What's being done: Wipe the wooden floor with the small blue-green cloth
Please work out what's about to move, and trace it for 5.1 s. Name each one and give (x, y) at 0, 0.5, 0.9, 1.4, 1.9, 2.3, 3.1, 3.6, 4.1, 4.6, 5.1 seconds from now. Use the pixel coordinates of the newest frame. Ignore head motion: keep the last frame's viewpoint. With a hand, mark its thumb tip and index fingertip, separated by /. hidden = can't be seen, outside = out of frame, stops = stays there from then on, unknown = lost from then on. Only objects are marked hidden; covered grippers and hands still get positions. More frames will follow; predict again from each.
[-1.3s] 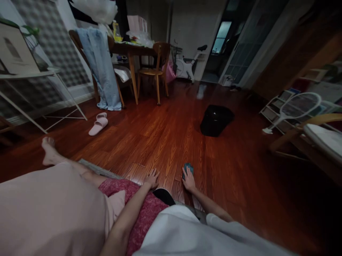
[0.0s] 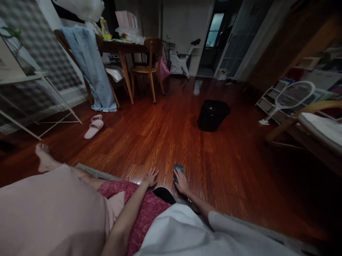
small blue-green cloth: (178, 171) (180, 184) (177, 168) (186, 183) (182, 172) (193, 176) (199, 175) (187, 177) (203, 169) (196, 182) (187, 168)
right hand: (175, 180)/(173, 170) (179, 197)/(174, 184) (172, 176)/(171, 167) (184, 194)/(181, 183) (177, 181)/(176, 172) (188, 186)/(188, 176) (193, 183)/(193, 174) (184, 187)/(183, 177) (194, 169)/(199, 164) (191, 191)/(190, 181) (181, 176)/(182, 168)

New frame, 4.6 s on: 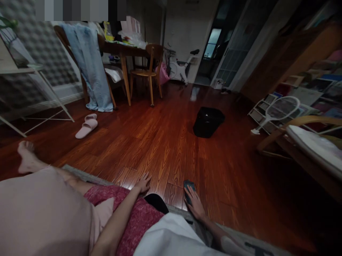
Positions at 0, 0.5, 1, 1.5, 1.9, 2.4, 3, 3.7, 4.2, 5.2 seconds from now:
small blue-green cloth: (189, 188) (181, 174) (195, 180) (178, 184) (197, 177) (175, 184) (185, 173) (189, 174) (173, 186) (193, 179)
right hand: (184, 199)/(183, 188) (174, 182)/(176, 173) (188, 186)/(189, 177) (174, 196)/(173, 184) (189, 181)/(192, 174) (173, 196)/(171, 185) (177, 177)/(180, 170) (182, 178)/(185, 170) (173, 198)/(169, 187) (186, 184)/(188, 176)

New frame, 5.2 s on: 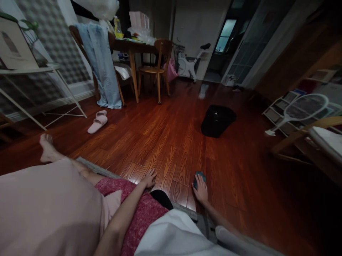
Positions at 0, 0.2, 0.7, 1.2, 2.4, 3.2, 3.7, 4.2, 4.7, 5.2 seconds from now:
small blue-green cloth: (199, 178) (198, 173) (197, 182) (177, 174) (201, 183) (181, 182) (205, 179) (179, 182) (201, 175) (187, 179)
right hand: (192, 183)/(193, 175) (188, 174)/(194, 168) (190, 190)/(191, 180) (170, 183)/(171, 173) (195, 192)/(194, 182) (179, 194)/(177, 183) (196, 176)/(201, 172) (179, 195)/(175, 184) (192, 176)/(197, 171) (185, 190)/(182, 180)

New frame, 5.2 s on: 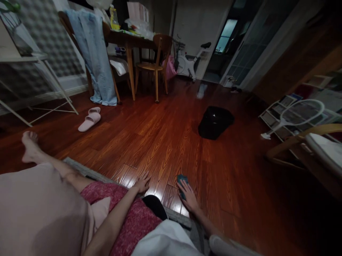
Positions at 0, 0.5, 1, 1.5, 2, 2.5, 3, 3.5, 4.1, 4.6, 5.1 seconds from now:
small blue-green cloth: (182, 183) (216, 179) (188, 155) (158, 152) (156, 158) (157, 157) (152, 158) (155, 167) (130, 163) (154, 165) (140, 164)
left hand: (148, 188)/(151, 176) (148, 190)/(152, 175) (152, 185)/(154, 174) (150, 185)/(154, 175) (151, 184)/(154, 173) (161, 172)/(161, 161) (158, 167)/(155, 157) (163, 182)/(162, 170) (138, 168)/(134, 162) (155, 178)/(156, 166) (140, 176)/(143, 163)
right hand: (179, 194)/(177, 183) (207, 176)/(213, 173) (181, 155)/(185, 151) (153, 158)/(155, 151) (173, 169)/(173, 162) (184, 172)/(184, 165) stops

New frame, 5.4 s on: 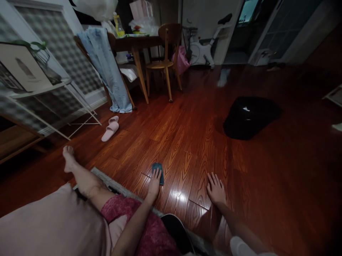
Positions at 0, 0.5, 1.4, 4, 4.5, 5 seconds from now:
small blue-green cloth: (158, 172) (162, 175) (162, 177) (152, 177) stops
left hand: (155, 182)/(160, 170) (161, 188)/(166, 176) (163, 189)/(168, 177) unknown

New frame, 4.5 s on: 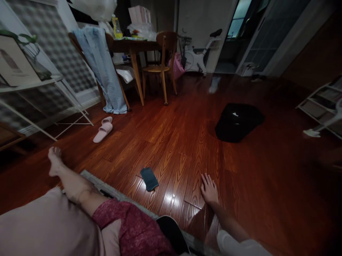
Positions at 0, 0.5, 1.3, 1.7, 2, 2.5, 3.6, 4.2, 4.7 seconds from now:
small blue-green cloth: (150, 179) (150, 179) (145, 174) (174, 185) (155, 174) (170, 184) (169, 181) (124, 173) (161, 165)

